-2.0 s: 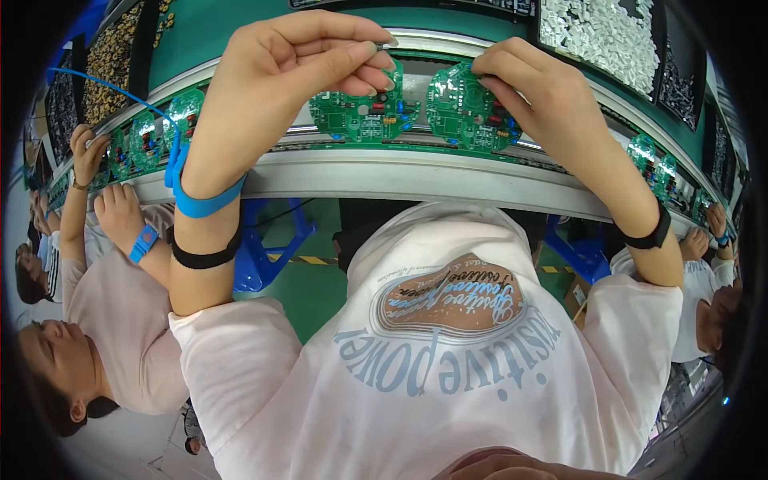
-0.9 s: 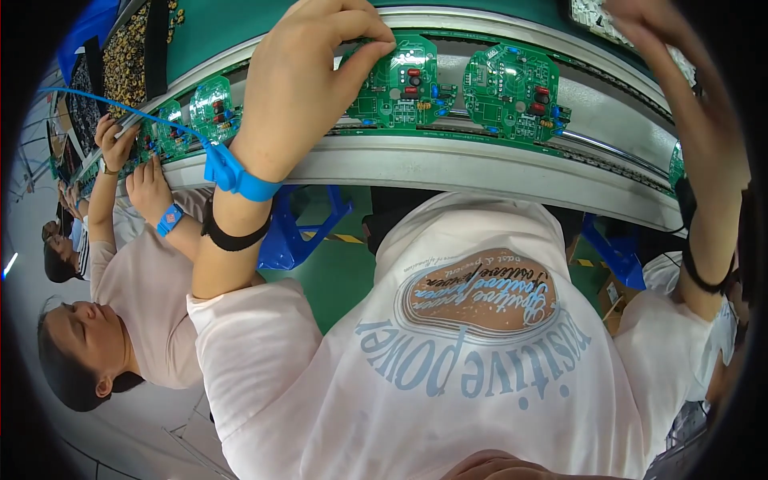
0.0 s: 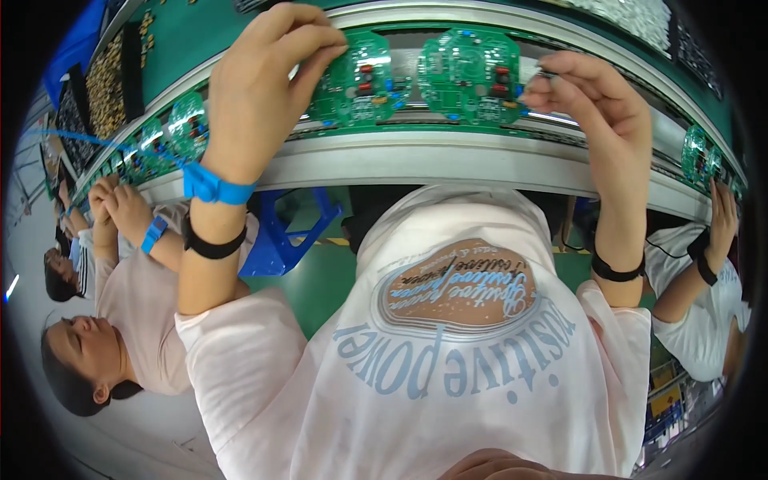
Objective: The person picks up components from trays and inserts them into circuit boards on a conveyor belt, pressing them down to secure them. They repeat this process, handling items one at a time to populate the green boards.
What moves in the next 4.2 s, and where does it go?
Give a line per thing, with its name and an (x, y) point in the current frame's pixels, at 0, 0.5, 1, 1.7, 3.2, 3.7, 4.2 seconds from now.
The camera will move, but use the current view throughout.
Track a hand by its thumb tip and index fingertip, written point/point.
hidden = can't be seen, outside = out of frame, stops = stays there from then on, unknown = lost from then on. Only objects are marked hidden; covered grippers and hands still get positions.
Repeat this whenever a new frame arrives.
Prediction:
small black capacitor: (546, 74) (533, 91) (476, 126) (485, 121) hidden hidden hidden
small black capacitor: hidden hidden hidden (350, 96) (375, 131) (376, 128) hidden
left hand: (328, 41)/(336, 24) outside outside (330, 95)/(349, 77) (362, 135)/(364, 129) (361, 131)/(362, 126) (366, 130)/(364, 124)
right hand: (555, 85)/(537, 58) (549, 99)/(535, 72) (499, 127)/(489, 117) (505, 126)/(500, 113) unknown

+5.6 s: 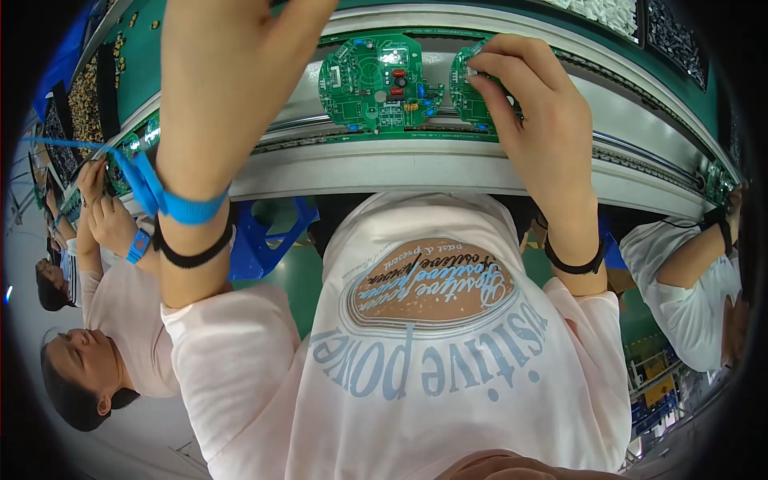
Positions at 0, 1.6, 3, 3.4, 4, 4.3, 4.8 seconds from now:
small white connector: (472, 72) (452, 68) stops
small black capacitor: hidden hidden hidden hidden hidden (395, 19) (397, 39)
left hand: outside (319, 87)/(320, 73) unknown

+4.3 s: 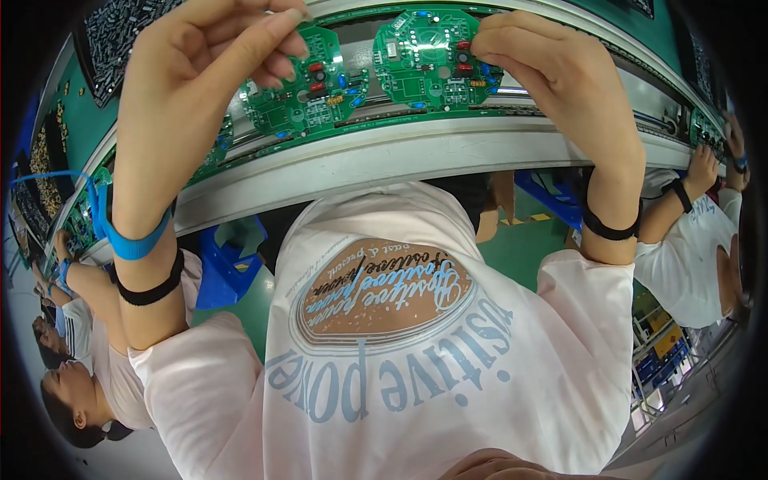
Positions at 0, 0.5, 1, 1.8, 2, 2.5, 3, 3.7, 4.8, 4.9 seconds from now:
round green circuit board: (430, 60) (430, 60) (446, 42) (452, 43) (452, 45) (452, 46) (449, 46) (602, 84) hidden hidden
small black capacitor: (474, 53) (496, 47) hidden hidden hidden hidden hidden hidden hidden hidden
small black capacitor: (307, 17) (320, 38) (354, 44) (361, 43) (363, 45) (371, 46) hidden hidden hidden hidden
left hand: (281, 22)/(306, 15) (288, 43)/(313, 26) (343, 48)/(349, 33) (333, 49)/(338, 36) (340, 48)/(345, 35) (343, 49)/(346, 37) (348, 53)/(343, 51) unknown
right hand: (503, 63)/(490, 45) (515, 72)/(504, 50) (446, 86)/(430, 58) (454, 89)/(440, 61) (455, 90)/(440, 63) (425, 73)/(424, 39) (419, 74)/(409, 38) (623, 70)/(617, 50) unknown

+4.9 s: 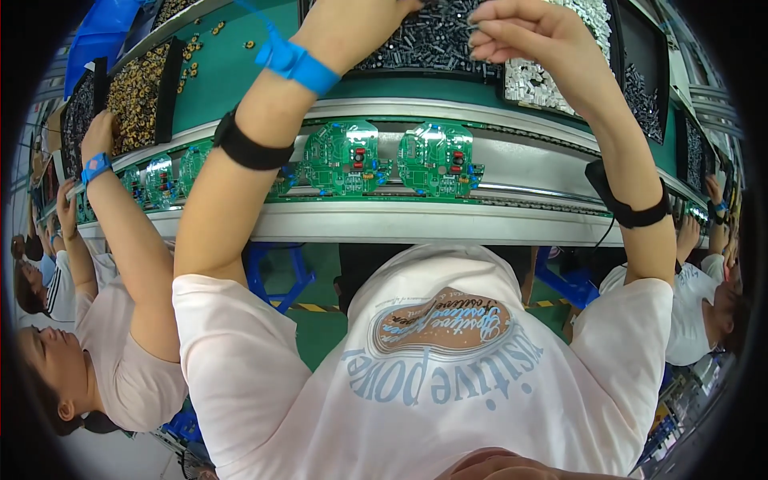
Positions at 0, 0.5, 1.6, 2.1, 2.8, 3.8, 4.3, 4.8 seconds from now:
small black capacitor: (473, 24) (459, 120) (446, 123) (445, 120) (444, 126) (467, 126) stops
small black capacitor: hidden hidden (358, 107) (355, 106) (353, 111) (366, 130) (370, 121) hidden
left hand: (412, 1)/outside outside (335, 105)/(350, 97) (334, 109)/(345, 88) (342, 109)/(347, 104) (371, 130)/(371, 120) (369, 120)/(374, 112) (378, 120)/(388, 108)
right hand: (486, 33)/(475, 23) (467, 119)/(460, 113) (453, 125)/(457, 118) (455, 120)/(458, 112) (462, 133)/(469, 126) unknown

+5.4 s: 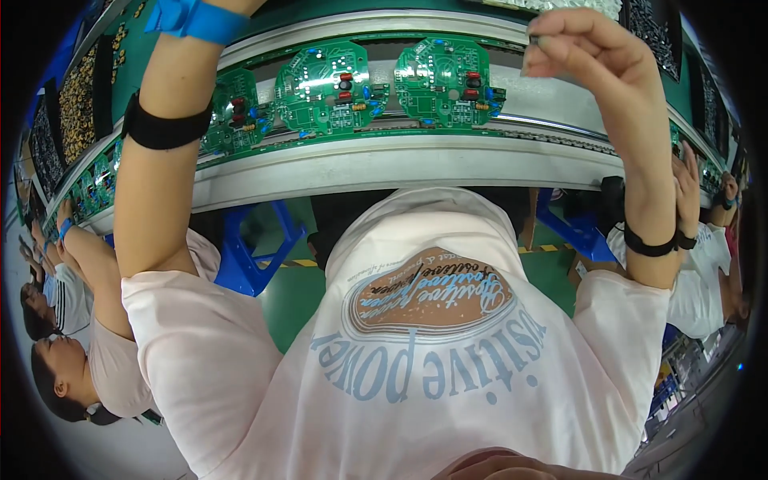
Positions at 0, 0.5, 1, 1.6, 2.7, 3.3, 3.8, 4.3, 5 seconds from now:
small black capacitor: (534, 40) (483, 109) (468, 122) (472, 118) hidden hidden hidden hidden hidden
small black capacitor: hidden hidden (321, 91) (334, 104) (369, 123) (367, 131) hidden hidden hidden
small white connector: hidden hidden hidden hidden hidden hidden hidden (609, 17) (532, 92)
right hand: (550, 50)/(533, 32) (498, 118)/(492, 103) (485, 126)/(481, 114) (487, 123)/(486, 114) (547, 116)/(531, 96) unknown

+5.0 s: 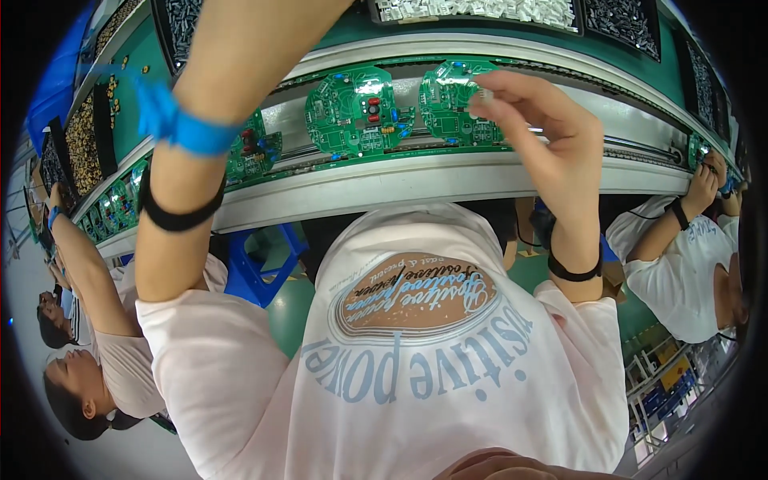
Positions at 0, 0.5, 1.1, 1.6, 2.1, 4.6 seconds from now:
small white connector: (484, 94) (450, 84) (444, 82) (442, 89) (442, 89) hidden
small white connector: hidden (316, 86) (327, 99) (318, 109) (319, 113) hidden
left hand: outside (303, 98)/(314, 67) (319, 108)/(319, 93) (309, 117)/(309, 102) (310, 119)/(309, 104) (486, 0)/outside
right hand: (487, 109)/(479, 90) (456, 94)/(455, 79) (457, 95)/(448, 75) unknown

